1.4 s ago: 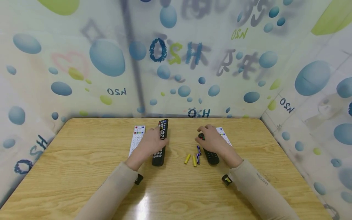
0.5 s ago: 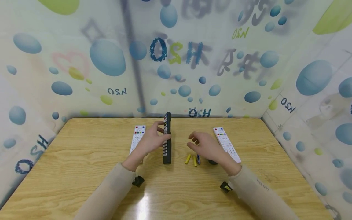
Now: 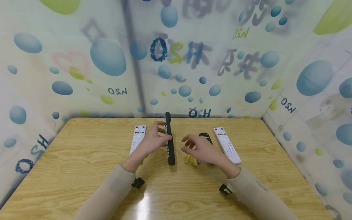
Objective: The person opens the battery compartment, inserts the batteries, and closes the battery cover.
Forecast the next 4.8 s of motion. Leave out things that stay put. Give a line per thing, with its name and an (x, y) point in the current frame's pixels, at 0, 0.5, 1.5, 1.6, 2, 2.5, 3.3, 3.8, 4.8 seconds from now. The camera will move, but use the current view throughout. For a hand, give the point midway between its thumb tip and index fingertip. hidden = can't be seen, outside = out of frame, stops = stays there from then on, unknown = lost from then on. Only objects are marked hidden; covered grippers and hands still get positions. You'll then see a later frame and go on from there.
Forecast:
long black remote control: (170, 139) (172, 136) (171, 132) (171, 132) (170, 131) (171, 131) (173, 132) (172, 132) (165, 131)
black battery cover: hidden hidden (178, 145) (178, 145) (179, 144) (180, 144) (181, 144) (181, 144) (186, 159)
left hand: (165, 130) (166, 127) (164, 123) (164, 123) (162, 122) (161, 121) (163, 121) (163, 122) (156, 121)
right hand: (179, 145) (174, 146) (173, 143) (173, 143) (173, 143) (173, 144) (175, 142) (176, 143) (178, 161)

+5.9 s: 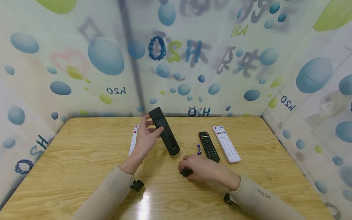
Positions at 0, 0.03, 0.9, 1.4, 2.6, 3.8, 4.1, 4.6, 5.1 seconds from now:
long black remote control: (164, 131) (164, 131) (164, 131) (164, 131) (164, 132) (169, 135) stops
yellow battery: hidden hidden (187, 160) (188, 157) (186, 155) (181, 145) (180, 145) (179, 147) (179, 148)
left hand: (155, 121) (155, 121) (154, 121) (154, 121) (155, 121) (160, 124) stops
right hand: (181, 177) (181, 177) (182, 162) (182, 158) (182, 157) (176, 146) stops

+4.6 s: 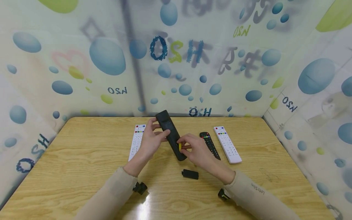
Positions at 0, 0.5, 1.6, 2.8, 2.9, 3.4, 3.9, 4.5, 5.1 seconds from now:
right hand: (176, 147) (175, 145) (178, 139) (178, 141) (178, 141) (178, 142) (177, 142) (184, 147) (191, 158)

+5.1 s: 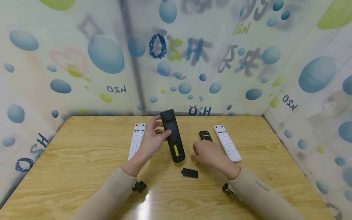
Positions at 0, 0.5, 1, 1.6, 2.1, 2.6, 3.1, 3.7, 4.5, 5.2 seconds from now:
yellow battery: (176, 150) (176, 151) (176, 151) (176, 151) (176, 151) (176, 151) (178, 151) (180, 150) (177, 145) (177, 143)
yellow battery: (195, 161) hidden hidden hidden hidden hidden hidden (183, 144) (179, 142) (180, 141)
left hand: (165, 123) (165, 124) (165, 124) (165, 124) (165, 124) (165, 124) (165, 125) (165, 125) (159, 122) (157, 120)
right hand: (191, 157) (189, 157) (190, 156) (192, 156) (189, 149) (185, 144) (182, 141) (179, 142) (178, 146) (181, 146)

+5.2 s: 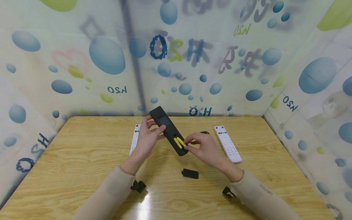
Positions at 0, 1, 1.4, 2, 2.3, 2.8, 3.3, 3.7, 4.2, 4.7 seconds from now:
yellow battery: (178, 143) (178, 145) (180, 146) (179, 147) (178, 148) (174, 147) (172, 148) stops
yellow battery: (181, 142) (182, 144) (183, 145) (182, 146) (181, 147) (177, 147) (175, 147) stops
right hand: (181, 146) (180, 143) (180, 144) (179, 145) (179, 146) (181, 152) (183, 167) (181, 173) (181, 174) (179, 168)

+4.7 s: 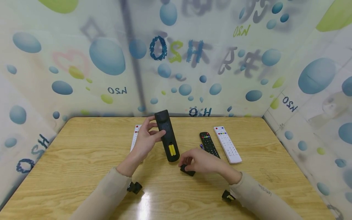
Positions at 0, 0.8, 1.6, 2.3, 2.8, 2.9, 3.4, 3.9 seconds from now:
long black remote control: (167, 136) (170, 137) (172, 139) (173, 139) stops
black battery cover: (188, 170) (179, 155) (178, 154) (178, 152) stops
left hand: (159, 124) (161, 124) (164, 126) stops
right hand: (179, 168) (176, 153) (176, 152) (175, 148) (177, 141) (178, 140) (178, 140) (178, 144)

